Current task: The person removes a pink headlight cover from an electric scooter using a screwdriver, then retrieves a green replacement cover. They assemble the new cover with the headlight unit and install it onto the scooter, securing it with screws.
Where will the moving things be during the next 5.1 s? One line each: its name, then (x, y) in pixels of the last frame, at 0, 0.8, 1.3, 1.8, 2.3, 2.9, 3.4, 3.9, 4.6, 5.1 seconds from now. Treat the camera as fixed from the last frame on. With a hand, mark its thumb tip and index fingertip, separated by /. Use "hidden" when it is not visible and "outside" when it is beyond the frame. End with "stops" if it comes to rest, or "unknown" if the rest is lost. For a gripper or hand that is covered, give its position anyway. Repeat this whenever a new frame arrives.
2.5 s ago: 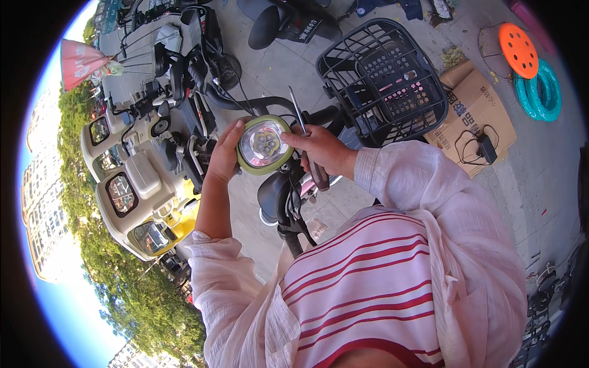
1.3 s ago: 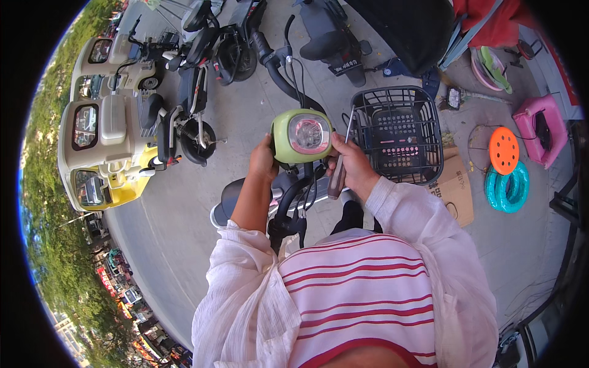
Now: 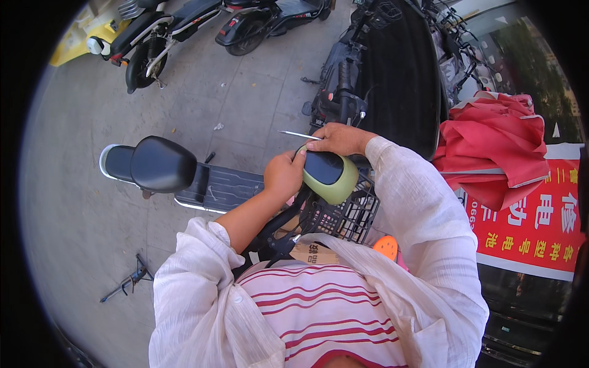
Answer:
screwdriver with brown handle: (318, 138) (340, 141) (345, 175) (363, 278) (329, 315) (342, 315) (319, 297) (300, 301) (264, 263) (328, 152)
green headlight cover: (329, 173) (324, 172) (324, 164) (327, 169) (317, 133) (318, 130) (332, 150) (333, 169) (322, 171) (325, 184)
left hand: (302, 151)/(299, 159) (303, 155)/(307, 154) (305, 152)/(311, 151) (310, 189)/(354, 163) (323, 146)/(332, 114) (280, 118)/(289, 126) (307, 141)/(308, 142) (310, 148)/(315, 148) (305, 146)/(306, 149) (303, 165)/(290, 167)
right hand: (308, 146)/(311, 147) (325, 157)/(333, 141) (326, 193)/(349, 149) (357, 267)/(365, 260) (332, 307)/(331, 299) (331, 310)/(345, 296) (307, 287)/(321, 281) (278, 295)/(284, 290) (252, 264)/(261, 266) (315, 155)/(322, 152)

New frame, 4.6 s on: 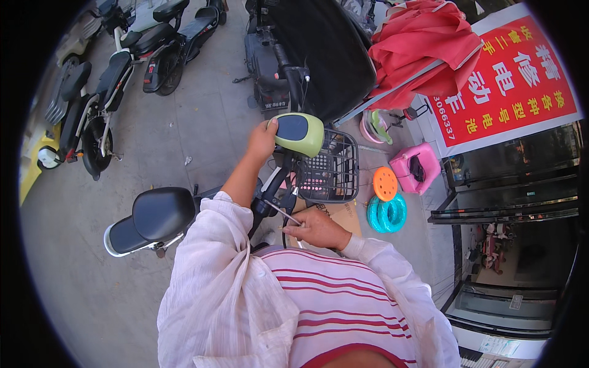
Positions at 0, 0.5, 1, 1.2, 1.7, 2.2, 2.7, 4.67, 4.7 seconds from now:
screwdriver with brown handle: (297, 222) (294, 112) (285, 114) (284, 115) (282, 116) (283, 119) (279, 115) (326, 148) (326, 148)
left hand: (274, 119)/(276, 123) (281, 132)/(272, 141) (278, 128)/(272, 137) (278, 128)/(274, 138) (277, 132)/(276, 140) (273, 127)/(281, 138) (274, 129)/(283, 140) (267, 114)/(278, 128) (266, 113)/(277, 127)
right hand: (289, 227)/(296, 227) (286, 119)/(289, 116) (277, 122)/(277, 126) (277, 123)/(276, 127) (275, 125)/(278, 129) (274, 125)/(290, 130) (270, 124)/(288, 128) (314, 131)/(310, 144) (313, 130)/(309, 143)

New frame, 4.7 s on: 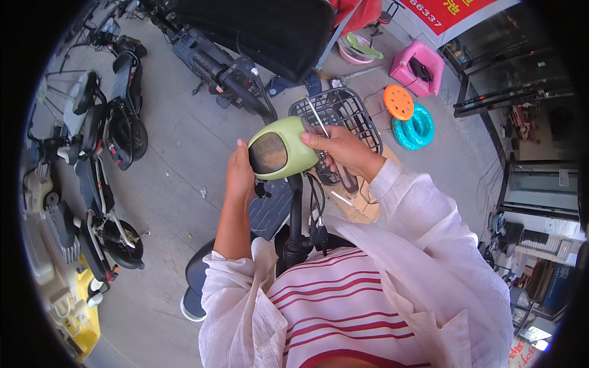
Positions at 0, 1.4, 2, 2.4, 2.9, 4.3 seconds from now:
screwdriver with brown handle: (331, 144) (396, 245) (320, 284) (337, 181) (318, 167) (394, 265)
green headlight cover: (282, 148) (266, 116) (283, 139) (271, 139) (283, 144) (267, 129)
left hand: (240, 139)/(262, 142) (252, 139)/(242, 133) (294, 123)/(259, 107) (278, 119)/(252, 109) (255, 112)/(250, 123) (231, 137)/(245, 132)
right hand: (305, 135)/(308, 143) (384, 245)/(392, 216) (332, 292)/(321, 284) (337, 175)/(322, 161) (320, 159)/(301, 142) (398, 252)/(391, 249)

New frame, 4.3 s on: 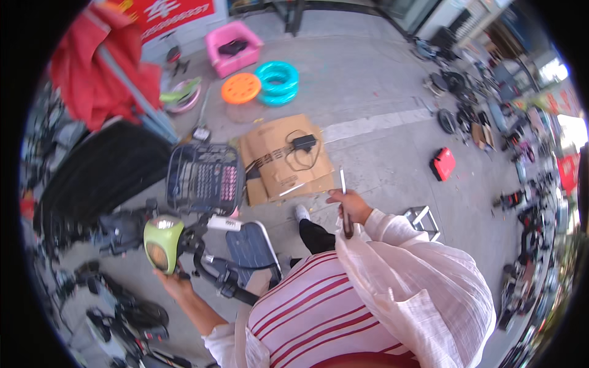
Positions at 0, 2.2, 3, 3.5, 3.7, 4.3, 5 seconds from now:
screwdriver with brown handle: (345, 202) (482, 120) (488, 89) (496, 86) (497, 80) (496, 82) (489, 79)
left hand: (153, 270)/(158, 256) (493, 39)/(500, 35) (462, 56)/(459, 55) (467, 61)/(464, 61) (473, 64)/(470, 64) (484, 70)/(484, 68) (484, 74)/(486, 72)
right hand: (332, 193)/(329, 195) (482, 118)/(481, 117) (488, 87)/(487, 88) (496, 83)/(495, 84) (496, 77)/(495, 78) (494, 80)/(494, 81) (488, 79)/(489, 80)

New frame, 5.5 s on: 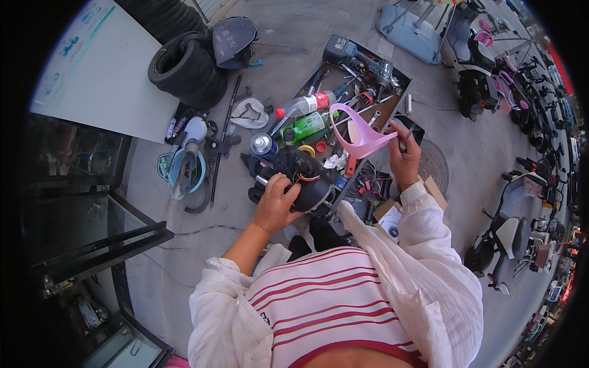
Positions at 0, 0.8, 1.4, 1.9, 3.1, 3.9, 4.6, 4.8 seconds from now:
screwdriver with brown handle: (400, 140) (172, 274) (228, 364) (220, 359) (262, 367) (221, 365) outside outside
pink headlight cover: (361, 133) (212, 296) (257, 361) outside outside outside outside outside
black headlight unit: (304, 182) (188, 306) (206, 342) (213, 362) (224, 362) outside outside outside
left hand: (302, 210)/(300, 184) (172, 314)/(174, 296) (205, 349)/(203, 334) (207, 362)/(207, 347) outside/(222, 360) outside outside/(231, 365) outside
right hand: (391, 135)/(391, 123) (177, 290)/(178, 281) (233, 367)/outside (216, 353)/(210, 359) outside/(252, 366) outside/(216, 367) outside/(228, 366) outside

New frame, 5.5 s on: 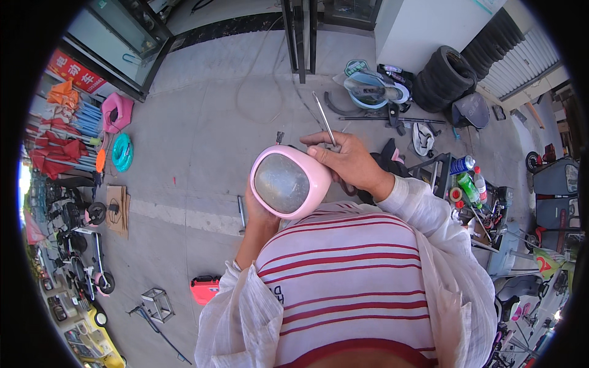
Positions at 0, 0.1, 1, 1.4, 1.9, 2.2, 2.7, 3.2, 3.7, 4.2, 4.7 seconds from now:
screwdriver with brown handle: (333, 143) (331, 161) (350, 150) (344, 157) (343, 163) (343, 164) (366, 141) (360, 151) (360, 151) (351, 156) (337, 174)
pink headlight cover: (291, 182) (294, 196) (296, 163) (316, 188) (319, 196) (319, 198) (323, 180) (320, 195) (332, 193) (331, 198) (295, 175)
black headlight unit: (283, 182) (284, 195) (311, 154) (314, 182) (318, 193) (317, 195) (318, 170) (316, 184) (339, 189) (339, 198) (299, 170)
left hand: (248, 168)/(274, 158) (245, 174)/(282, 165) (265, 188)/(285, 162) (302, 180)/(274, 146) (302, 183)/(289, 161) (301, 187)/(290, 166) (281, 187)/(278, 151) (312, 233)/(299, 174) (334, 209)/(318, 158) (323, 194)/(323, 173) (260, 167)/(284, 164)
right hand: (310, 150)/(304, 144) (311, 166)/(309, 154) (341, 137)/(326, 135) (328, 159)/(318, 146) (328, 172)/(321, 159) (327, 174)/(322, 165) (351, 140)/(335, 137) (347, 164)/(342, 153) (342, 173)/(345, 161) (332, 174)/(349, 171) (315, 199)/(317, 148)

